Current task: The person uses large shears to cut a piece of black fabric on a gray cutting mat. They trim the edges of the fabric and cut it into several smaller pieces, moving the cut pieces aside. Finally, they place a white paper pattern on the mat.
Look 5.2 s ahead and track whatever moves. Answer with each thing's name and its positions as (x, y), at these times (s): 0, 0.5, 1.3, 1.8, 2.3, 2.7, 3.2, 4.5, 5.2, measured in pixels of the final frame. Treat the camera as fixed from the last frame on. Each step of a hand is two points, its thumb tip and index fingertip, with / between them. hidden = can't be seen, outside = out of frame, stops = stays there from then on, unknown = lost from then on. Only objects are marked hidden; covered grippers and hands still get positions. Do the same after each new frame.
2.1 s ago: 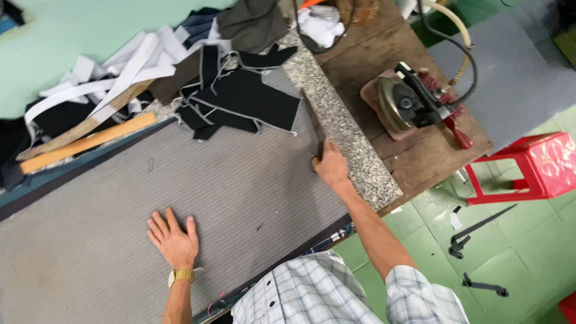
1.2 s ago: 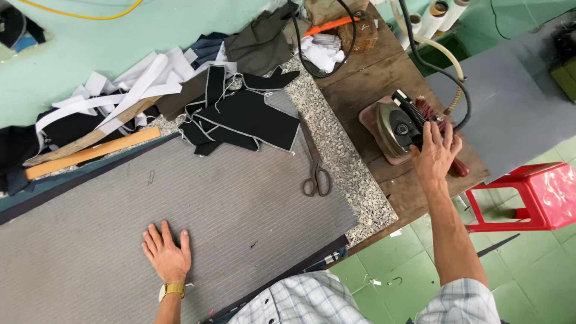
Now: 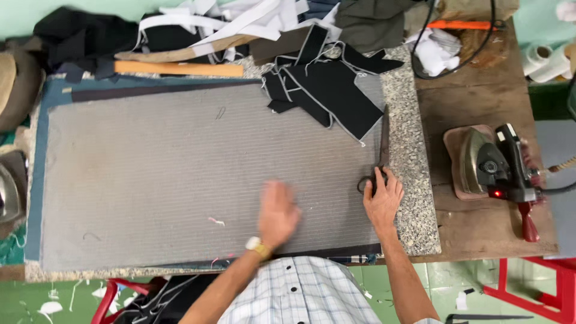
large metal shears: (383, 157) (383, 157) (383, 157) (383, 157) (383, 157) (387, 158) (345, 185) (255, 237) (242, 229)
large notched black fabric panel: (342, 97) (342, 97) (291, 113) (218, 176) (233, 177) (229, 179) (225, 180) (229, 178) (231, 179)
left hand: (297, 208)/(290, 188) (258, 205)/(254, 192) (224, 235)/(222, 219) (162, 241)/(164, 232) (196, 209)/(190, 198) (163, 215)/(154, 204) (164, 208)/(167, 208) (182, 236)/(181, 236) (198, 237)/(196, 241)
right hand: (369, 182)/(375, 170) (354, 160)/(354, 142) (306, 143)/(306, 150) (188, 209)/(187, 198) (338, 166)/(343, 155) (377, 192)/(375, 177) (347, 208)/(341, 206) (266, 253)/(271, 246) (260, 244)/(261, 232)

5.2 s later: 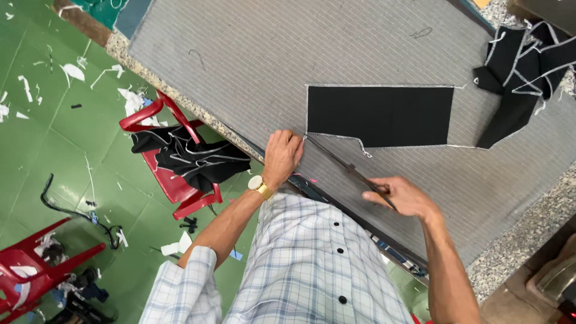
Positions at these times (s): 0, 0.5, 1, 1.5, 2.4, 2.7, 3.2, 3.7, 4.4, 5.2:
large metal shears: (351, 169) (392, 191) (428, 209) (433, 209) (430, 205) (441, 205) (418, 192) (410, 178) stops
large notched black fabric panel: (380, 115) (382, 113) (382, 113) (382, 113) (382, 113) (380, 113) (338, 83) stops
left hand: (303, 142)/(299, 143) (271, 225)/(263, 224) (312, 194)/(300, 196) (367, 191)/(374, 165) (350, 166)/(351, 142) (345, 149)/(342, 119) (300, 108)/(297, 81) (358, 137)/(365, 108) (340, 154)/(355, 126) (343, 141)/(353, 126)
right hand: (366, 199)/(364, 185) (409, 224)/(405, 206) (426, 242)/(426, 228) (434, 241)/(427, 223) (423, 234)/(422, 216) (419, 237)/(415, 219) (399, 224)/(394, 206) (407, 209)/(397, 195) stops

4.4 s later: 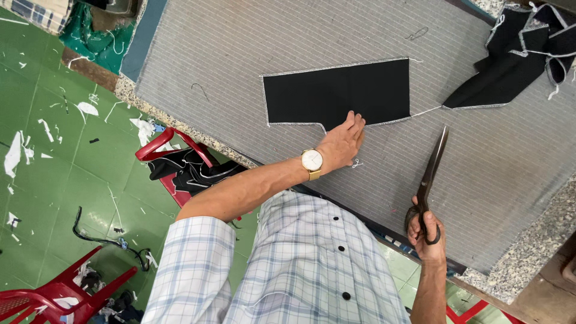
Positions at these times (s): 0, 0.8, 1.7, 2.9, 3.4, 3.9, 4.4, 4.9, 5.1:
large metal shears: (424, 187) (424, 186) (423, 188) (423, 188) (424, 187) (414, 194) (403, 194) (403, 189) (405, 176)
left hand: (350, 164)/(361, 134) (351, 151)/(360, 135) stops
right hand: (429, 210)/(414, 198) (428, 209)/(413, 197) (424, 209)/(412, 199) (425, 209)/(412, 197) (422, 210)/(412, 200) (417, 216)/(402, 204) (399, 218)/(394, 206) (402, 211)/(392, 205) (398, 202)/(396, 196)

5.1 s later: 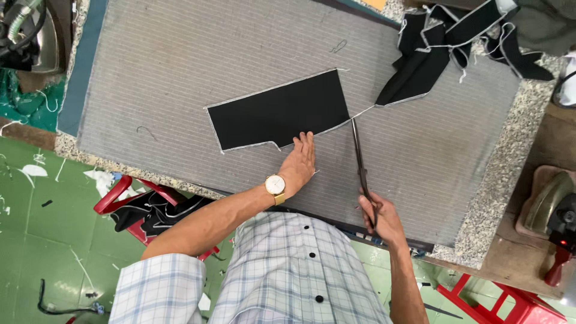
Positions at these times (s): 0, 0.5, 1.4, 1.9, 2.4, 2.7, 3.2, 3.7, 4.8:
large metal shears: (362, 173) (363, 176) (356, 117) (387, 176) (390, 191) (375, 192) (351, 163) (396, 182) (398, 183)
large notched black fabric panel: (280, 112) (280, 112) (280, 112) (235, 72) (226, 67) stops
large notched black fabric panel: (414, 77) (414, 77) (414, 77) (414, 77) (414, 77) (387, 75) (380, 77) (381, 76) (329, 81)
left hand: (309, 161)/(312, 144) (309, 161)/(313, 145) (312, 164)/(314, 144) (258, 109)/(242, 77) (363, 142)/(369, 113) (325, 156)/(326, 125) (317, 160)/(319, 131) (333, 139)/(323, 126) (315, 57)/(312, 64)
right hand: (361, 198)/(359, 193) (364, 199)/(359, 194) (357, 138)/(358, 145) (388, 202)/(380, 199) (387, 219)/(380, 208) (376, 217)/(367, 209) (353, 189)/(353, 182) (405, 199)/(385, 192) (401, 202)/(382, 198)

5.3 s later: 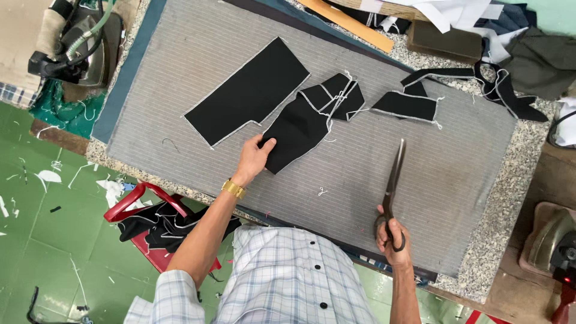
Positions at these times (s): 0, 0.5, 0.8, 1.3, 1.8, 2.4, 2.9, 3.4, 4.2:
large metal shears: (389, 198) (401, 203) (404, 221) (368, 213) (345, 203) (345, 201) (336, 216) (362, 216) (375, 228)
large notched black fabric panel: (299, 129) (322, 72) (339, 139) (362, 142) stops
left hand: (273, 143)/(273, 146) (351, 109)/(358, 101) (325, 175)/(328, 170) (325, 165)/(324, 151) (319, 164)/(317, 165) (308, 158)/(311, 158) (310, 157)/(310, 159) (329, 147)/(326, 157) (347, 165)/(354, 151)
right hand: (393, 218)/(378, 209) (404, 226)/(388, 210) (407, 243)/(391, 227) (378, 238)/(358, 229) (353, 226)/(344, 221) (355, 227)/(344, 224) (350, 241)/(338, 237) (370, 241)/(358, 233) (373, 255)/(376, 248)

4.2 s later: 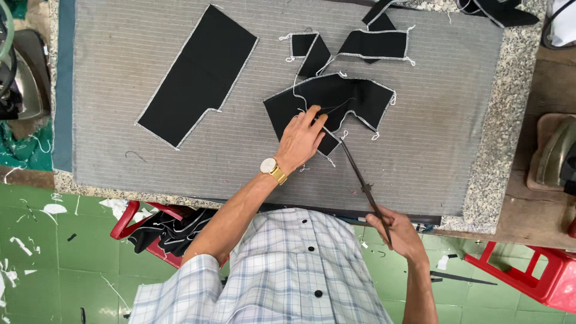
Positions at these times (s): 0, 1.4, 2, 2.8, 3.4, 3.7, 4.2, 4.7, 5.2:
large metal shears: (366, 189) (309, 171) (270, 154) (256, 168) (266, 157) (289, 164) (285, 180) (262, 166) (258, 166)
small black fabric strip: (325, 140) (209, 166) (203, 170) (201, 183) (194, 181) (173, 181) (212, 175) stops
small black fabric strip: (311, 53) (239, 88) stops
left hand: (322, 132)/(325, 115) (205, 172)/(210, 169) (208, 176)/(210, 175) (197, 182)/(201, 179) (195, 179)/(197, 175) (180, 174)/(183, 168) (207, 164)/(211, 166) stops
right hand: (368, 218)/(371, 209) (324, 196)/(318, 192) (284, 178)/(283, 170) (269, 180)/(279, 181) (278, 177)/(281, 171) (303, 183)/(305, 178) (299, 201)/(305, 192) (274, 188)/(280, 180) (265, 194)/(275, 193)

